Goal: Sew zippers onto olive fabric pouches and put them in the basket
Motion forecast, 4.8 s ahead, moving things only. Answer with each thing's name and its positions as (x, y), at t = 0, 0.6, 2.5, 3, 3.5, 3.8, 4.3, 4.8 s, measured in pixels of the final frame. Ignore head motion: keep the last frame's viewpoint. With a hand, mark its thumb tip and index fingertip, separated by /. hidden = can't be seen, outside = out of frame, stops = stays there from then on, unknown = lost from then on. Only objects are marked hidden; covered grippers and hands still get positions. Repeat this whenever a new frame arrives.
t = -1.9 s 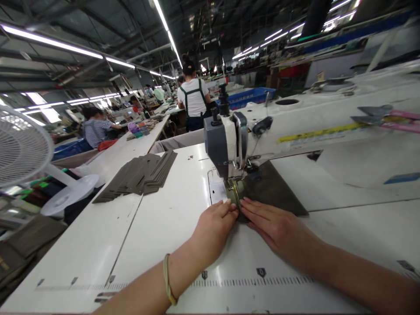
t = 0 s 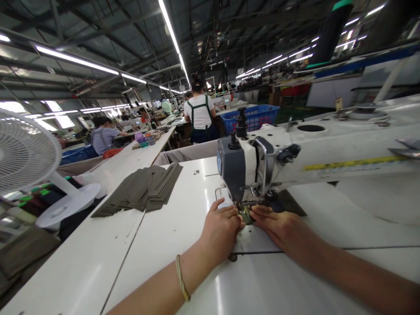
olive zippered fabric pouch: (278, 205) (276, 204) (289, 235) (296, 254) (301, 260) (299, 260) (298, 249) (295, 247)
left hand: (244, 222)/(241, 226) (245, 220)/(241, 225) (340, 299)/(341, 277) (241, 228)/(243, 220) (243, 224)/(246, 225) (245, 223)/(246, 226) (244, 219)/(244, 224) (242, 218)/(242, 222)

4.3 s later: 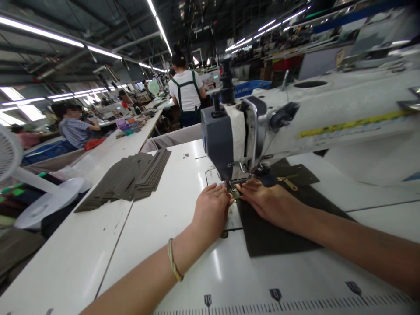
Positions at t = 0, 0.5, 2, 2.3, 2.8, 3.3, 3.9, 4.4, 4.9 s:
olive zippered fabric pouch: (285, 220) (283, 219) (321, 267) outside outside hidden hidden hidden hidden
pink thread snips: (412, 103) hidden outside outside outside hidden hidden hidden hidden
left hand: (233, 198)/(233, 203) (231, 197)/(232, 201) (288, 237)/(282, 212) (285, 262)/(286, 250) (297, 306)/(290, 258) unknown
right hand: (242, 195)/(237, 194) (242, 192)/(237, 193) outside (402, 292)/(412, 280) (344, 313)/outside outside unknown

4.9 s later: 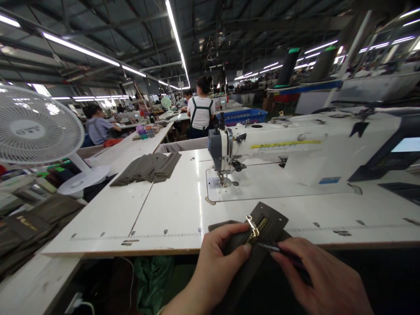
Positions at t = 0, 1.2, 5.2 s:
pink thread snips: (283, 255) (285, 252) (311, 142)

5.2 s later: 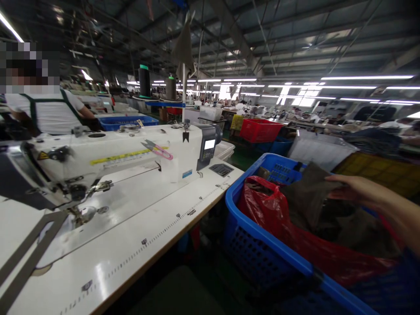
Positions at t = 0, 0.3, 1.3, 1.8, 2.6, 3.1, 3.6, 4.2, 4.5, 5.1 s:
olive zippered fabric pouch: (312, 192) (291, 215) outside outside outside outside (125, 233) (134, 248) (138, 242) (134, 238)

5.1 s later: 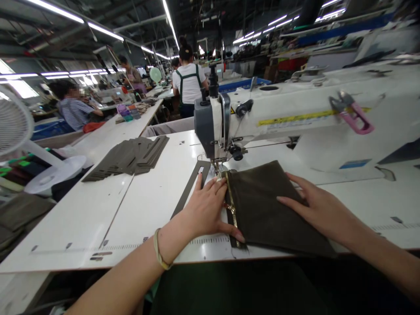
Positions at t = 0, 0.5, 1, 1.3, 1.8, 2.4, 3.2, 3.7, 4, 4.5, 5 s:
olive zippered fabric pouch: (268, 208) (262, 210) (263, 212) (265, 210) (262, 210) (261, 208) (260, 217) (257, 210) (257, 197) (262, 195) (260, 193)
olive slotted zipper trim strip: (192, 187) (192, 187) (192, 187) (192, 187) (197, 187) (200, 234) (235, 227) (224, 224) (220, 212) (217, 210) (218, 208)
left hand: (247, 243)/(232, 186) (247, 239)/(232, 179) (232, 211)/(228, 199) (241, 233)/(232, 228) (213, 231)/(201, 185) (182, 257)/(198, 221) (211, 198)/(219, 190) (214, 198)/(219, 194) (217, 193)/(221, 189) stops
right hand: (279, 196)/(282, 176) (244, 196)/(240, 177) (240, 202)/(234, 183) (241, 202)/(234, 184) (234, 201)/(227, 183) (242, 199)/(229, 184) (234, 203)/(219, 186) (233, 200)/(220, 181) (227, 198)/(215, 180) stops

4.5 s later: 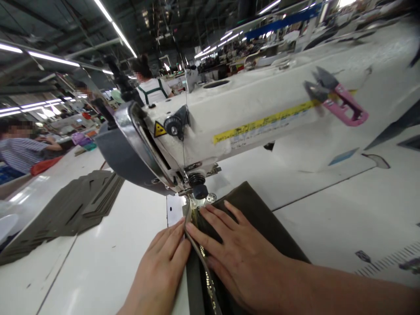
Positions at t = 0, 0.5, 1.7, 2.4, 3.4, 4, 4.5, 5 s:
olive zippered fabric pouch: (253, 241) (249, 238) hidden (253, 241) (256, 253) (257, 260) (249, 254) (249, 244)
olive slotted zipper trim strip: (200, 267) (202, 262) (199, 271) (200, 272) (200, 274) (203, 270) (219, 265) (221, 258)
left hand: (188, 253)/(196, 237) (188, 255)/(194, 240) (186, 254)/(196, 236) (189, 253)/(196, 239) (185, 254)/(197, 236) (181, 255)/(196, 236) (193, 255)/(198, 241) (193, 235)/(198, 225)

